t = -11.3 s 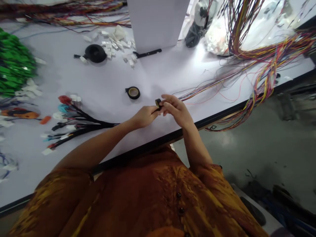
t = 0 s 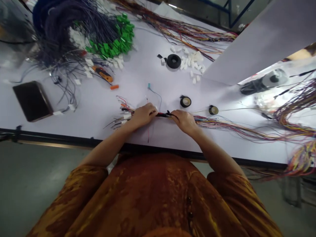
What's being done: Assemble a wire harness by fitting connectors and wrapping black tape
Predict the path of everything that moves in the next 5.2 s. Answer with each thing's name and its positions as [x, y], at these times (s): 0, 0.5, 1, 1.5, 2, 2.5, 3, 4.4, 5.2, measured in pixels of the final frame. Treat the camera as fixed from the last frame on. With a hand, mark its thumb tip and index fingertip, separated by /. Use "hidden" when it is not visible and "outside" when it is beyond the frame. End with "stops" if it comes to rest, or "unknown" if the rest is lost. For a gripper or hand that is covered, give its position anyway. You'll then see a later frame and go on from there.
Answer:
short black tape piece: [167, 114] [163, 115] [165, 115] [163, 114] [168, 111] [175, 96] [189, 89] hidden hidden
left hand: [157, 112]/[156, 114] [157, 111]/[154, 113] [157, 110]/[153, 111] [158, 114]/[154, 113] [155, 116]/[158, 117] [169, 111]/[167, 95] [166, 112]/[160, 107] [157, 104]/[156, 97] [165, 104]/[161, 105]
right hand: [172, 115]/[171, 117] [171, 116]/[170, 117] [178, 113]/[177, 116] [165, 114]/[165, 116] [168, 105]/[172, 110] [180, 94]/[178, 99] [195, 84]/[191, 91] [188, 109]/[187, 104] [274, 125]/[264, 120]

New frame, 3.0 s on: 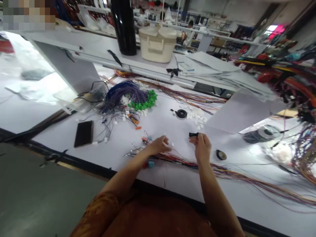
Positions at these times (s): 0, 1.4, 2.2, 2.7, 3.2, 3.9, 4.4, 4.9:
multicolored wire bundle with connectors: [190, 164] [190, 164] [190, 164] [190, 164] [209, 167] [201, 166] [200, 166] [198, 166]
left hand: [176, 151]/[171, 146] [169, 143]/[168, 138] [175, 144]/[172, 145] [170, 145]/[168, 146] [172, 152]/[170, 154] [168, 152]/[163, 155] [167, 150]/[162, 152] [163, 138]/[157, 137]
right hand: [198, 132]/[195, 136] [195, 150]/[194, 146] [280, 175]/[269, 170] outside outside unknown

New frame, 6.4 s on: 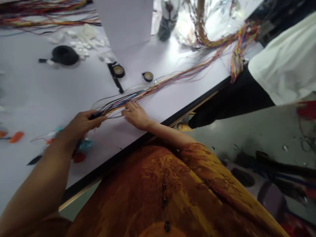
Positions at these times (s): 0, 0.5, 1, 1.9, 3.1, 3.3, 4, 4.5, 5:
multicolored wire bundle with connectors: [133, 97] [142, 78] [128, 74] [120, 74] [110, 73] [110, 73] [110, 73] [110, 73] [112, 75]
dark red wire with white connector: [115, 117] [128, 127] [153, 132] [140, 135] [143, 127] [133, 131] [131, 132] [127, 130] [122, 131]
bright red wire with white connector: hidden hidden hidden hidden hidden hidden hidden [80, 62] [87, 62]
left hand: [108, 118]/[104, 121] [126, 106]/[117, 103] [81, 94]/[66, 86] [93, 83]/[97, 81] [66, 132]/[66, 128] [85, 152]/[84, 147] [83, 156]/[85, 159] [82, 152]/[86, 151] [90, 85]/[93, 78]
right hand: [126, 115]/[123, 114] [134, 129]/[131, 131] [135, 152]/[135, 153] [153, 105]/[153, 108] [164, 119]/[160, 110] [145, 125]/[144, 122] [139, 87]/[139, 90] [94, 58]/[95, 62] [95, 59]/[96, 63]

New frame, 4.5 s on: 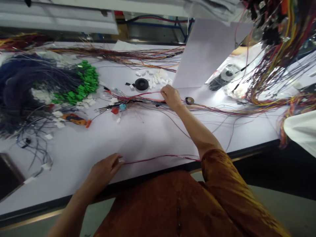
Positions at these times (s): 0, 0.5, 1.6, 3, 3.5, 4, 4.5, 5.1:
multicolored wire bundle with connectors: [165, 105] [167, 107] [168, 93] [164, 97] [164, 97] [169, 94] [164, 89] [162, 92]
bright red wire with white connector: [151, 93] [157, 95] [155, 131] [165, 126] [170, 118] [155, 125] [180, 118] [197, 118]
left hand: [123, 161]/[122, 160] [148, 108]/[151, 103] [142, 96]/[140, 93] [152, 120]/[151, 117] [146, 107]/[147, 109] [139, 104]/[140, 103] [131, 90]/[138, 89] [131, 102]/[136, 96]
right hand: [161, 93]/[159, 95] [162, 95]/[161, 96] [155, 132]/[155, 135] [170, 128]/[169, 130] [171, 121]/[168, 116] [154, 124]/[152, 123] [176, 121]/[171, 122] [200, 124]/[196, 122]

